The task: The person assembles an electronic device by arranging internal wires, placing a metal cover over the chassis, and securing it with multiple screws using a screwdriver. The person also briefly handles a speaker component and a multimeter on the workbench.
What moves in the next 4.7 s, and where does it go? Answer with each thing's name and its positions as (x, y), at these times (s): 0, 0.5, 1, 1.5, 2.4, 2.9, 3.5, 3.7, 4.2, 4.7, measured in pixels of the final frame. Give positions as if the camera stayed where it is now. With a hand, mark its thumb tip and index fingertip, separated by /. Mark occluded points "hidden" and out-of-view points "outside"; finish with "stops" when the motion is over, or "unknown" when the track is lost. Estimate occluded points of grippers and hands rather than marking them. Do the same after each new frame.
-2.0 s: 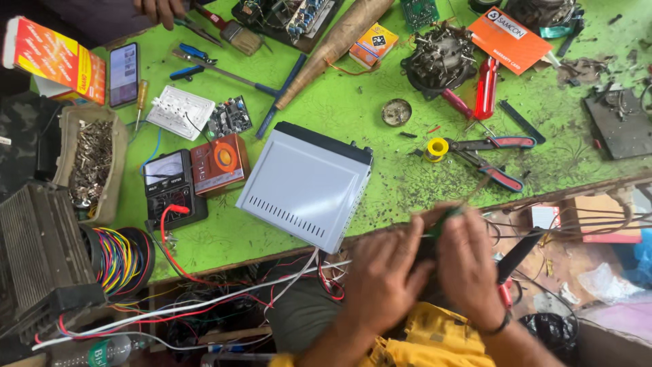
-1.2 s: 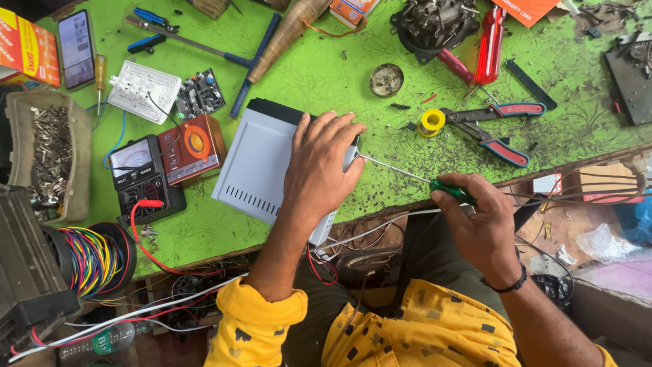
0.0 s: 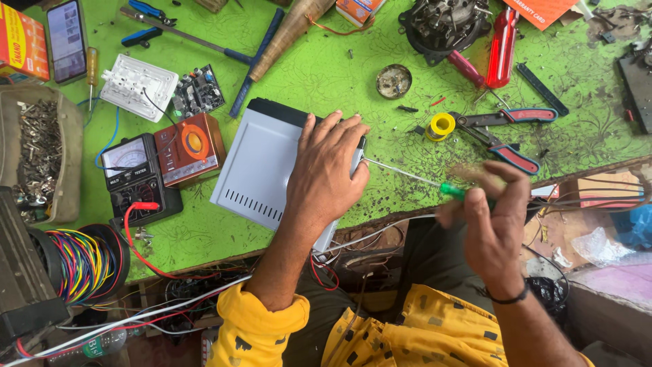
grey metal amplifier case: (282, 171) (283, 172) (282, 171) (283, 171) (286, 168) (297, 165) (299, 154) (291, 160) (275, 168) (276, 159)
green-handled screwdriver: (443, 188) (446, 189) (448, 183) (450, 178) (447, 176) (419, 183) (387, 182) (382, 182) (389, 183) (400, 182)
left hand: (363, 161)/(362, 125) (366, 163)/(365, 128) (367, 161)/(367, 127) (368, 162)/(368, 128) (366, 155)/(368, 122) (310, 120)/(287, 84) (265, 119)/(246, 128) (251, 125)/(235, 129) (274, 148)/(217, 113) (305, 149)/(245, 87)
right hand: (474, 193)/(486, 171) (481, 182)/(474, 178) (482, 174)/(483, 174) (479, 190)/(498, 170) (452, 183)/(458, 175) (437, 179)/(406, 193) (363, 204)/(362, 189) (358, 208)/(358, 194) (386, 194)/(371, 186) (399, 196)/(386, 196)

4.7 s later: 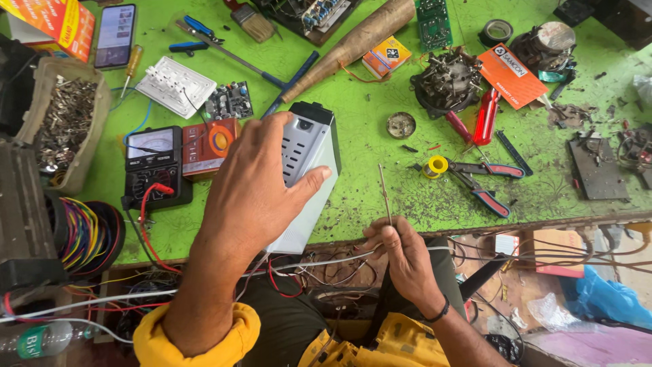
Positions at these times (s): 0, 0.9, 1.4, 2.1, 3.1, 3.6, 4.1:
grey metal amplifier case: (304, 173) (323, 145) (319, 167) (320, 169) (319, 159) (324, 139) (329, 136)
green-handled screwdriver: (390, 219) (529, 99) (417, 140) (338, 116) (344, 112) (382, 97) (373, 98)
left hand: (324, 171)/(286, 110) (341, 164)/(307, 108) (333, 161)/(309, 104) (333, 160)/(311, 107) (338, 155)/(315, 107) (343, 152)/(318, 106) (347, 152)/(321, 117)
right hand: (388, 231)/(375, 231) (514, 109)/(523, 109) (383, 141)/(384, 131) (333, 136)/(333, 125) (340, 135)/(336, 127) (356, 126)/(352, 115) (354, 128)/(349, 123)

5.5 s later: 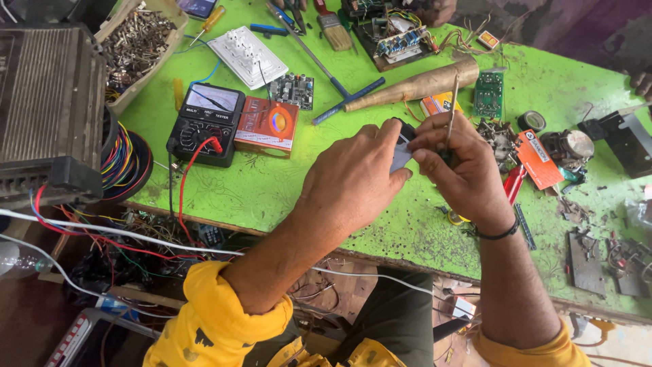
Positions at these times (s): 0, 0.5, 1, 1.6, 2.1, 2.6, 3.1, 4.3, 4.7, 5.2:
grey metal amplifier case: (400, 153) (401, 150) (403, 149) (401, 145) (405, 140) (397, 138) (394, 141) (399, 145) stops
green-handled screwdriver: (447, 141) (443, 127) (442, 128) (442, 131) (489, 153) (544, 113) (497, 84) (475, 83) (479, 84) (475, 79)
left hand: (404, 173)/(386, 138) (406, 173)/(387, 134) (406, 174)/(389, 133) (405, 170)/(387, 136) (404, 169)/(388, 132) (405, 173)/(415, 130) (405, 175)/(410, 134) (405, 175)/(400, 135) (404, 175)/(397, 140) (406, 177)/(402, 136)
right hand: (414, 156)/(416, 148) (412, 155)/(415, 149) (408, 161)/(414, 151) (409, 152)/(417, 144) (488, 167)/(483, 141) (557, 107)/(620, 61) (514, 90)/(568, 30) (536, 43)/(548, 27) (529, 35)/(546, 35) (503, 32)/(535, 13)

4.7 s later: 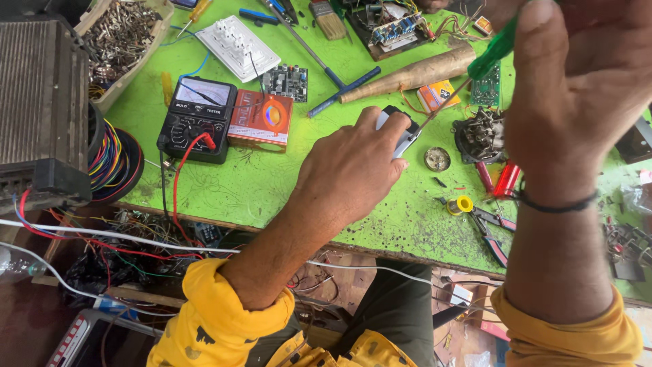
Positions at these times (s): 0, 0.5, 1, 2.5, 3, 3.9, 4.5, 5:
grey metal amplifier case: (396, 135) (397, 135) (399, 136) (399, 137) (399, 137) (397, 136) (336, 167) (307, 152)
green-handled screwdriver: (477, 69) (472, 64) (478, 69) (473, 66) (476, 72) (456, 71) (567, 131) (476, 193)
left hand: (400, 166)/(393, 130) (402, 168)/(397, 126) (405, 168)/(396, 129) (404, 168)/(396, 128) (402, 168)/(396, 127) (399, 164)/(395, 121) (350, 140)/(350, 98) (323, 104)/(313, 70)
right hand: (528, 16)/(546, 16) (501, 14)/outside (524, 11)/outside (525, 21)/(525, 10) (518, 34)/(508, 23) (515, 24)/(524, 17) (544, 128)/(552, 123) (449, 135)/(484, 138)

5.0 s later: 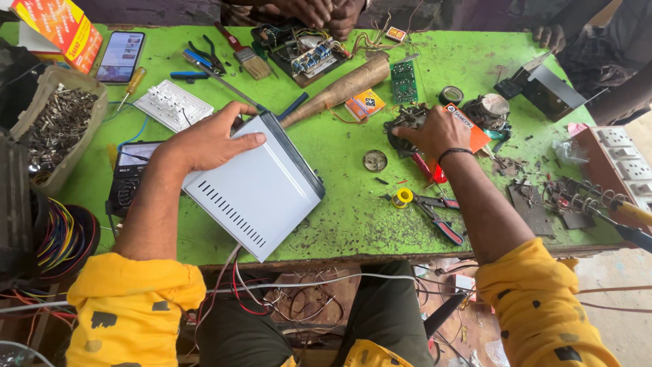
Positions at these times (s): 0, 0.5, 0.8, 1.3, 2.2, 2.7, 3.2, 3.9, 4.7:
grey metal amplifier case: (255, 187) (285, 214) (284, 212) (289, 217) (280, 211) stops
green-handled screwdriver: (438, 183) hidden hidden hidden hidden hidden hidden (510, 191) (475, 182)
black round speaker with screws stuck to its magnet: (410, 127) (410, 127) (422, 135) (418, 136) (413, 138) (415, 133) (447, 131) (445, 141) (435, 122)
left hand: (264, 139)/(251, 111) (283, 171)/(279, 153) (287, 169)/(281, 149) (286, 186)/(274, 155) (214, 211)/(213, 215) (223, 206)/(221, 210) (229, 205)/(226, 209) (228, 205)/(227, 209) (233, 200)/(230, 197)
right hand: (398, 137)/(432, 131) (438, 151)/(444, 97) (432, 151)/(445, 116) (426, 149)/(445, 121) (413, 162)/(428, 119) (425, 156)/(431, 109) (502, 108)/(472, 118) (496, 114)/(454, 122) (494, 104)/(450, 116)

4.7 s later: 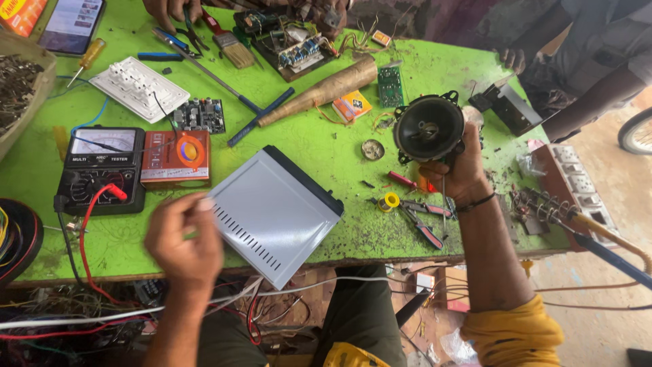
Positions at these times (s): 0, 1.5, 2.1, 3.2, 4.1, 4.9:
green-handled screwdriver: (444, 189) (475, 246) (476, 248) hidden (365, 186) (389, 160)
black round speaker with screws stuck to its magnet: (429, 129) (481, 186) (483, 187) (402, 138) (375, 150) (375, 150)
left hand: (205, 197)/(201, 193) (387, 156)/(380, 157) (374, 147)/(373, 147) (345, 165)/(345, 170) (327, 171)/(334, 176) (358, 162)/(351, 167)
right hand: (466, 116)/(425, 124) (529, 188)/(478, 181) (531, 189)/(481, 181) (389, 154)/(417, 118) (329, 176)/(329, 165) (371, 153)/(372, 162)

